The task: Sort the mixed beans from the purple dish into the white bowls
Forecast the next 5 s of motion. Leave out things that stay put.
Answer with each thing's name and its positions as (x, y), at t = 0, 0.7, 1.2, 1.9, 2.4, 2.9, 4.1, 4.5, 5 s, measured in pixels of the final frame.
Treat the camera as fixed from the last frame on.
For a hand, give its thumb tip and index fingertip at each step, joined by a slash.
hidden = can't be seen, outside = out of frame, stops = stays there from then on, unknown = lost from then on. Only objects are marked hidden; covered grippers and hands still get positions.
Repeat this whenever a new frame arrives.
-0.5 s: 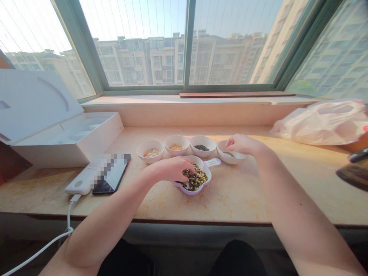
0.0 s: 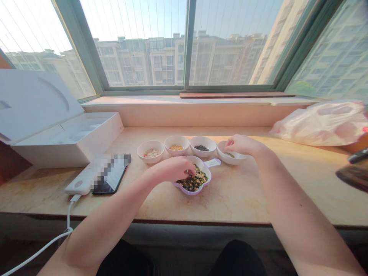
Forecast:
yellow soybean: hidden (190, 160) (178, 144) hidden hidden hidden hidden hidden hidden
black bean: hidden hidden hidden hidden (189, 182) (195, 145) hidden hidden hidden
black bean: hidden hidden hidden hidden hidden hidden hidden (191, 161) (194, 154)
left hand: (186, 174)/(193, 182) (187, 159)/(193, 163) (175, 144)/(177, 148) (176, 145)/(180, 146) (176, 144)/(179, 144) (187, 162)/(189, 165) (186, 173)/(194, 180) (189, 160)/(194, 163) (189, 155)/(190, 156)
right hand: (226, 152)/(228, 153) (214, 142)/(213, 143) (190, 187)/(195, 179) (193, 181)/(189, 185) (190, 182)/(192, 182) (196, 146)/(192, 149) (201, 144)/(199, 145) (199, 144)/(196, 145) (185, 155)/(186, 162)

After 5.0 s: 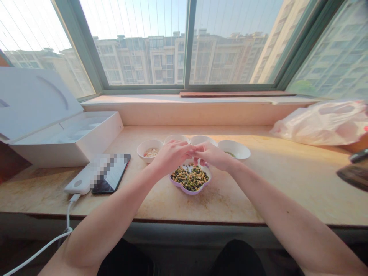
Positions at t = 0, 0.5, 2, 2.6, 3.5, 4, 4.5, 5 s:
black bean: (194, 153) (199, 143) hidden hidden hidden hidden hidden hidden
yellow soybean: hidden hidden (195, 160) (187, 146) hidden hidden hidden hidden
green mung bean: hidden hidden hidden hidden hidden hidden (182, 174) (194, 149)
left hand: (189, 154)/(190, 155) (182, 158)/(191, 157) (195, 164)/(201, 159) (184, 148)/(188, 143) (176, 145)/(179, 147) (177, 145)/(179, 148) (177, 145)/(180, 146) (179, 148)/(185, 149)
right hand: (185, 154)/(186, 161) (199, 144)/(196, 145) stops

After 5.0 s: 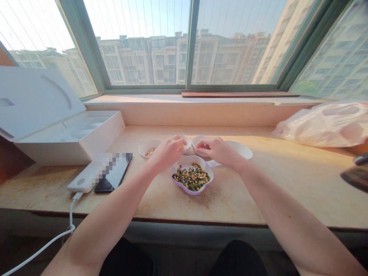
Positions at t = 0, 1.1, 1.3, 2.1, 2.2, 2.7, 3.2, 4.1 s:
green mung bean: (196, 150) (228, 149) hidden hidden hidden hidden hidden hidden
black bean: hidden hidden hidden (192, 163) (193, 160) (196, 154) (206, 142) hidden
left hand: (181, 148)/(186, 149) (187, 174)/(195, 182) (186, 171)/(201, 177) (192, 163)/(207, 159) (192, 159)/(206, 152) (195, 155)/(204, 150) (185, 164)/(192, 168) (187, 161)/(190, 167)
right hand: (198, 151)/(198, 154) (226, 153)/(231, 153) (225, 152)/(230, 153) (212, 141)/(212, 144) (204, 146)/(204, 149) (188, 155)/(194, 161) (207, 142)/(203, 143) (199, 147)/(194, 148)

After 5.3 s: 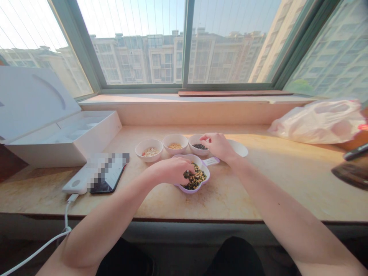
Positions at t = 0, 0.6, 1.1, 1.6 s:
small bean: hidden hidden (190, 167) (190, 154)
left hand: (187, 180)/(193, 180) (184, 173)/(192, 179) (186, 162)/(204, 161) (190, 154)/(197, 150)
right hand: (201, 142)/(199, 143) (200, 143)/(198, 141) (199, 141)/(196, 140) (186, 155)/(189, 160)

